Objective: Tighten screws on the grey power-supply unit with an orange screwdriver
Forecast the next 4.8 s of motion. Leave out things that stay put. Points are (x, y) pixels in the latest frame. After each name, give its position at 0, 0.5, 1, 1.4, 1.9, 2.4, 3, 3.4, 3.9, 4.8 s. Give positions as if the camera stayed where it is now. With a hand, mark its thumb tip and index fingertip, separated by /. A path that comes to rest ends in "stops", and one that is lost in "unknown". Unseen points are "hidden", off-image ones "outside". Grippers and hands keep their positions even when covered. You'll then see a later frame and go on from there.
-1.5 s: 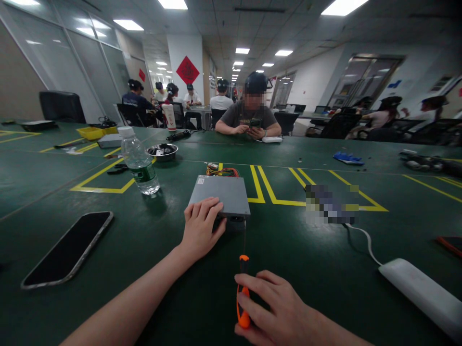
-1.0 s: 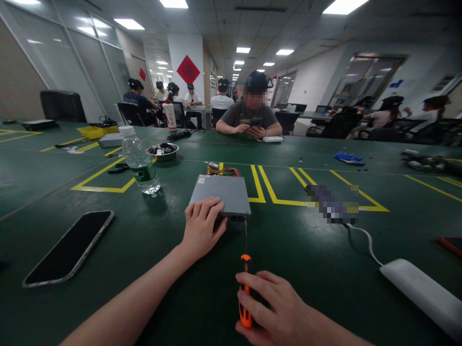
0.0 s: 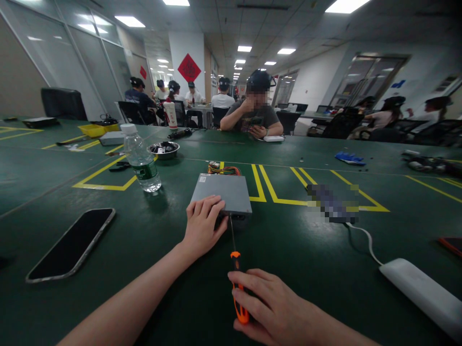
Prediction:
right hand: (238, 324)/(233, 296) (235, 319)/(228, 296) (242, 320)/(233, 302) (235, 319)/(225, 302) (235, 319)/(230, 305) (235, 319)/(231, 306) (233, 321)/(226, 297) (232, 326)/(227, 300) (231, 330)/(225, 298) (239, 317)/(237, 303)

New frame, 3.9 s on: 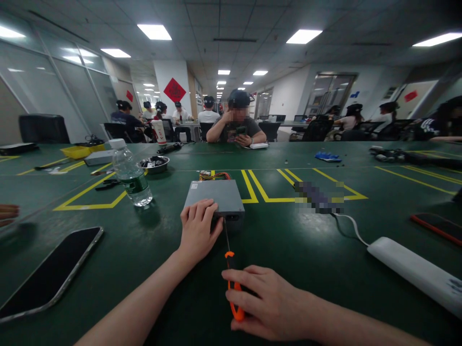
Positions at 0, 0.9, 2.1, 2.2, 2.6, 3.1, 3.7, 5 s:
right hand: (235, 330)/(226, 298) (240, 312)/(237, 299) (236, 320)/(229, 298) (237, 323)/(234, 296) (238, 322)/(231, 294) (239, 322)/(235, 293) (236, 327)/(226, 295) (241, 325)/(228, 290)

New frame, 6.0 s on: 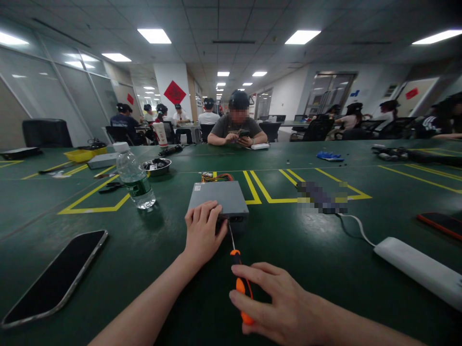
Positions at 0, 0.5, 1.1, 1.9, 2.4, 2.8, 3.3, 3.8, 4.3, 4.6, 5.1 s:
right hand: (249, 325)/(236, 297) (249, 326)/(239, 296) (251, 334)/(241, 295) (250, 332)/(242, 294) (248, 335)/(235, 300) (246, 330)/(232, 294) (245, 332)/(230, 297) (247, 336)/(242, 300) (248, 338)/(243, 301) (246, 330)/(239, 303) (251, 336)/(243, 298)

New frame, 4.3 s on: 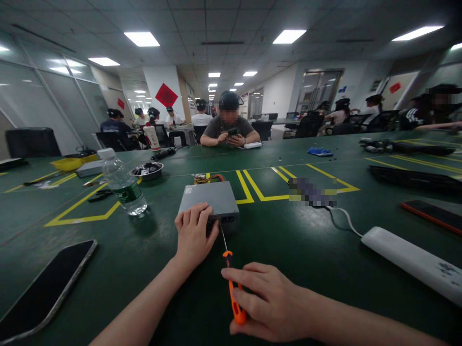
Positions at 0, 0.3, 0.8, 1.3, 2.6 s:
right hand: (235, 337)/(231, 300) (232, 330)/(227, 303) (236, 336)/(231, 298) (237, 333)/(226, 295) (236, 330)/(226, 290)

